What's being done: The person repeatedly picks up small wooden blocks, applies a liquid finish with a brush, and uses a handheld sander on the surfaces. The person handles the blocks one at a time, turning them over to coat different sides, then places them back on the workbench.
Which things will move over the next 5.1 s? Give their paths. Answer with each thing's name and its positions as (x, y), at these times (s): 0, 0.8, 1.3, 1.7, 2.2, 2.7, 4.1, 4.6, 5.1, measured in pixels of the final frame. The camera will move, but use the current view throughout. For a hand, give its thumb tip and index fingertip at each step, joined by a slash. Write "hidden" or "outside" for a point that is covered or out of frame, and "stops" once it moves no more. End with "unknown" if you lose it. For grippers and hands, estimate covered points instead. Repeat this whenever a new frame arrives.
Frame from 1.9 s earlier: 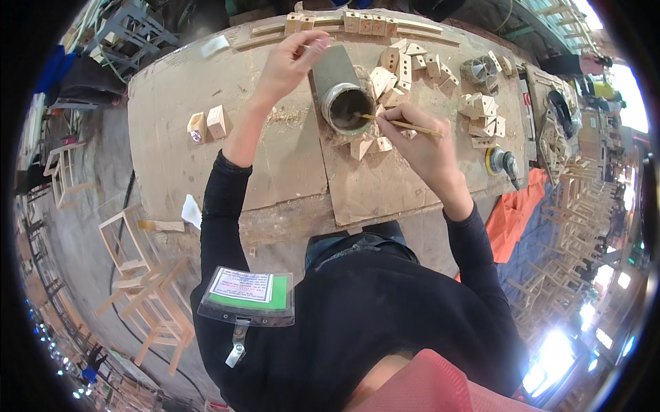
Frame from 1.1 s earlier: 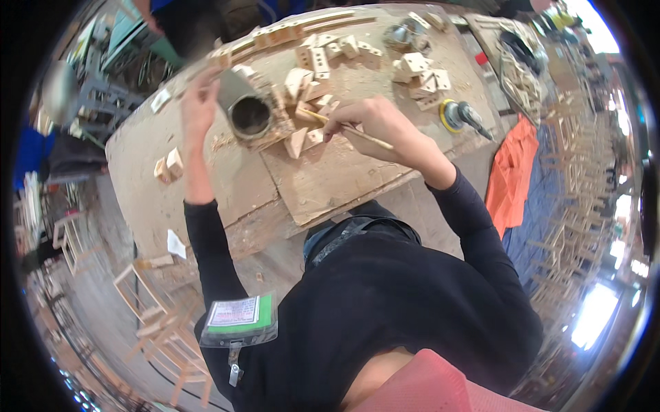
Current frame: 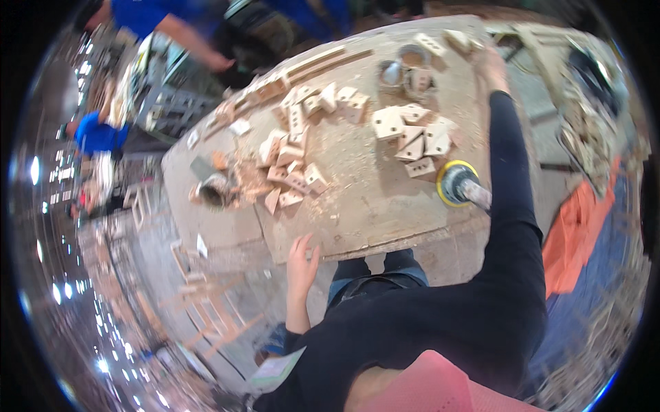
thin wooden-handled brush: (503, 61) (520, 128) (401, 220) (350, 245) (368, 240) (430, 225) (404, 214) (421, 216) (405, 213)
handheld sander with yellow pad: (459, 184) (459, 184) (459, 184) (459, 184) (459, 184) (459, 184) (385, 229) (401, 230) (388, 226)
triangular wooden block with holes: (477, 46) (490, 107) (375, 215) (316, 233) (333, 231) (353, 239) hidden (370, 222) (364, 224)
triangular wooden block with holes: (296, 118) (296, 121) (292, 213) (299, 242) (318, 237) (342, 242) hidden (368, 230) (363, 230)
left hand: (318, 249)/(311, 235) (301, 125)/(287, 121) (273, 209)/(282, 198) (285, 239)/(292, 221) (302, 250)/(296, 229) (346, 253)/(344, 226) (370, 237)/(365, 213) stops
right hand: (474, 53)/(478, 45) (503, 116)/(499, 104) (402, 220)/(388, 184) (332, 232)/(323, 212) (345, 229)/(330, 217) (411, 207)/(411, 191) (379, 233)/(394, 206) (395, 235)/(408, 211) (381, 233)/(396, 207)

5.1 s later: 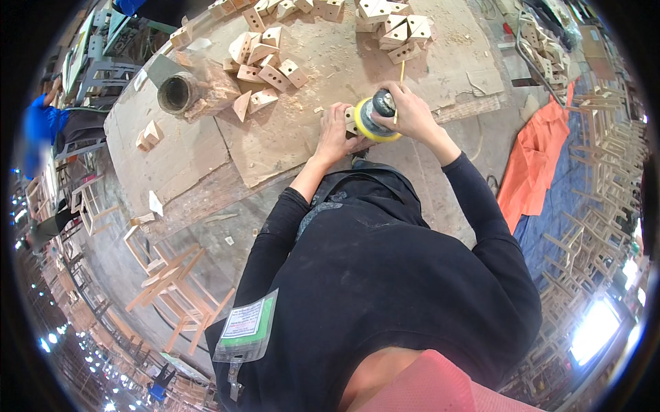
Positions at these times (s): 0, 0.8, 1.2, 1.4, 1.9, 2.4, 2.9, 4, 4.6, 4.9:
thin wooden-handled brush: (399, 93) (479, 87) (458, 82) (410, 90) (351, 103) (304, 124) (237, 143) (215, 97) (220, 101) (219, 108)
handheld sander with yellow pad: (379, 113) (444, 76) stops
triangular wooden block with holes: (352, 115) (349, 116) (336, 123) (347, 120) (312, 100) (258, 114) (221, 155) (157, 91) stops
triangular wooden block with holes: (350, 125) (338, 120) (321, 122) (332, 119) (296, 120) (249, 133) (218, 167) (167, 95) (170, 93) (172, 91)
left hand: (362, 134)/(351, 105) (355, 134)/(336, 104) (336, 136)/(316, 110) (340, 133)/(328, 106) (311, 128)/(302, 103) (255, 141)/(255, 113) (215, 168)/(226, 143) (163, 100)/(161, 78) (167, 96)/(162, 79) (169, 93)/(162, 77)
right hand: (376, 117)/(388, 89) (441, 78)/(466, 66) (436, 80)/(459, 63) (386, 93)/(390, 72) (318, 108)/(319, 92) (281, 136)/(274, 125) (227, 150)/(218, 137) (206, 101)/(208, 93) (206, 105)/(208, 98) (208, 108)/(208, 102)

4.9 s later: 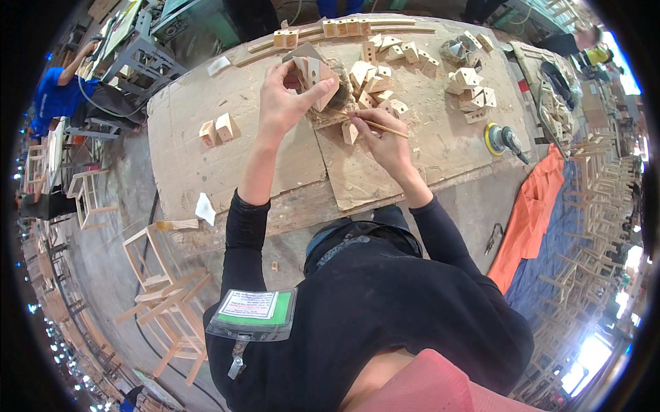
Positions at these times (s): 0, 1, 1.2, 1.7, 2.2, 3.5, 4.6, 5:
thin wooden-handled brush: (369, 123) (365, 110) (369, 106) (368, 102) (380, 119) (394, 136) (400, 161) (403, 150)
triangular wooden block with holes: (308, 74) (279, 86) (276, 112) (287, 140) (315, 127) (326, 154) (332, 165) (333, 151)
triangular wooden block with holes: (323, 84) (270, 90) (257, 120) (273, 153) (295, 135) (292, 163) (297, 175) (301, 162)
left hand: (330, 85)/(305, 66) (274, 86)/(278, 70) (245, 114)/(259, 97) (251, 156)/(264, 139) (293, 158)/(292, 120) (260, 178)/(313, 127) (269, 194)/(320, 130) (263, 156)/(320, 126)
right hand: (358, 119)/(356, 113) (368, 108)/(366, 106) (371, 99)/(367, 102) (368, 99)/(366, 97) (390, 115)/(394, 125) (402, 137)/(409, 135) (409, 157)/(418, 155) (414, 145)/(417, 146)

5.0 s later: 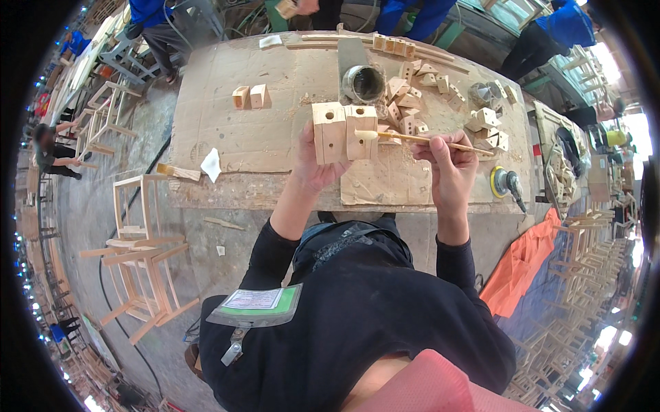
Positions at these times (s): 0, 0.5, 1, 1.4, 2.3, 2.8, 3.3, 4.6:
thin wooden-handled brush: (425, 141) (423, 132) (429, 149) (432, 154) (401, 172) (417, 145) (404, 148) (475, 182)
triangular wooden block with holes: (361, 132) (363, 135) (368, 130) (345, 110) (331, 110) (337, 100) (328, 96) hidden
triangular wooden block with holes: (329, 133) (330, 136) (335, 134) (355, 128) (358, 132) (354, 127) (348, 121) hidden
left hand: (299, 115)/(355, 109) (297, 120)/(356, 114) (304, 116)/(357, 110) (373, 143)/(339, 99) (376, 143)/(320, 98) (362, 138)/(314, 97) (354, 135)/(304, 96) (304, 31)/(324, 19)
right hand: (435, 138)/(437, 141) (433, 133)/(437, 134) (438, 143)/(444, 149) (446, 152)/(444, 160) (407, 176)/(420, 179) (426, 147)/(429, 154) (409, 156)/(418, 155) (471, 184)/(474, 190)

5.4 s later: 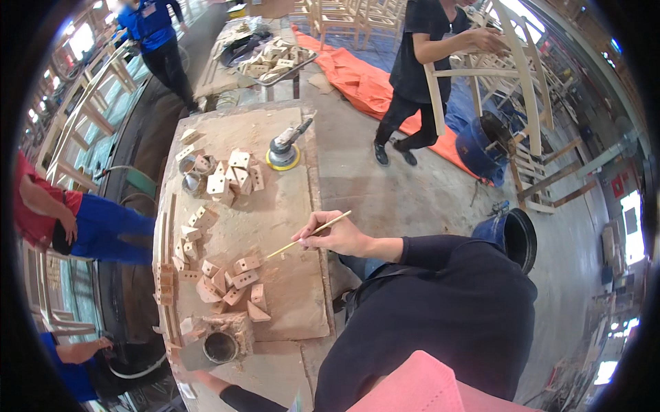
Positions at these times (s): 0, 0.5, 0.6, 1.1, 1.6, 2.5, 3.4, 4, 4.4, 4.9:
thin wooden-handled brush: (307, 235) (292, 203) (285, 201) (272, 123) (215, 123) hidden hidden (273, 230) (279, 231) (270, 212)
triangular wooden block with holes: (190, 136) (190, 136) (190, 136) (190, 136) (190, 136) (200, 138) (247, 166) (265, 259) (268, 253) (275, 245)
triangular wooden block with holes: (247, 264) (247, 264) (247, 264) (247, 264) (247, 264) (247, 267) (265, 254) (266, 278) (265, 272) (273, 271)
left hand: (177, 359)/(169, 367) outside outside (310, 367)/(305, 364) (320, 326)/(316, 327) (256, 257)/(242, 271) (262, 254)/(259, 263) (268, 281)/(264, 274) (273, 272)/(260, 271) (276, 274)/(265, 272)
right hand: (305, 239)/(311, 235) (291, 206)/(292, 203) (284, 202)/(283, 200) (260, 121)/(252, 129) (207, 126)/(203, 123) (199, 141)/(193, 140) (243, 167)/(234, 166) (271, 246)/(254, 249) (278, 249)/(260, 246) (284, 241)/(270, 237)

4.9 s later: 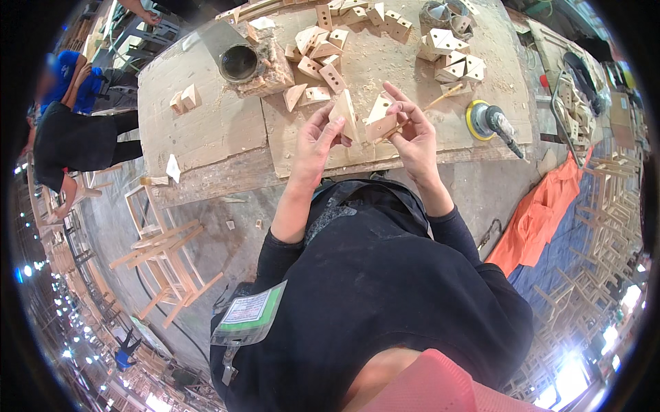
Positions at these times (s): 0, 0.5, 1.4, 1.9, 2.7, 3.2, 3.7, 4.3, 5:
thin wooden-handled brush: (421, 110) (408, 117) (407, 122) (437, 134) (511, 105) (472, 110) (512, 134) hidden hidden
handheld sander with yellow pad: (486, 119) (486, 119) (486, 119) (486, 119) (486, 120) (452, 141) (484, 134) (491, 119) (500, 143)
triangular wooden block with holes: (379, 116) (369, 126) (398, 151) (422, 123) (420, 134) (422, 136) (425, 134) (410, 129) (422, 113)
triangular wooden block with holes: (344, 114) (348, 120) (384, 151) (409, 130) (414, 139) (417, 144) (419, 141) (405, 137) (412, 117)
left hand: (342, 118)/(343, 104) (345, 143)/(344, 120) (371, 168)/(399, 131) (419, 151)/(416, 106) (414, 152)/(411, 119) (414, 155)/(420, 122) (419, 153)/(415, 121) (418, 149)/(396, 117) (425, 133)/(422, 111)
right hand: (385, 127)/(389, 110) (379, 139)/(380, 124) (391, 157)/(375, 107) (423, 127)/(431, 87) (479, 121)/(492, 105) (446, 142)/(457, 121) (477, 135)/(491, 117) (485, 114)/(505, 98) (433, 102)/(414, 92)

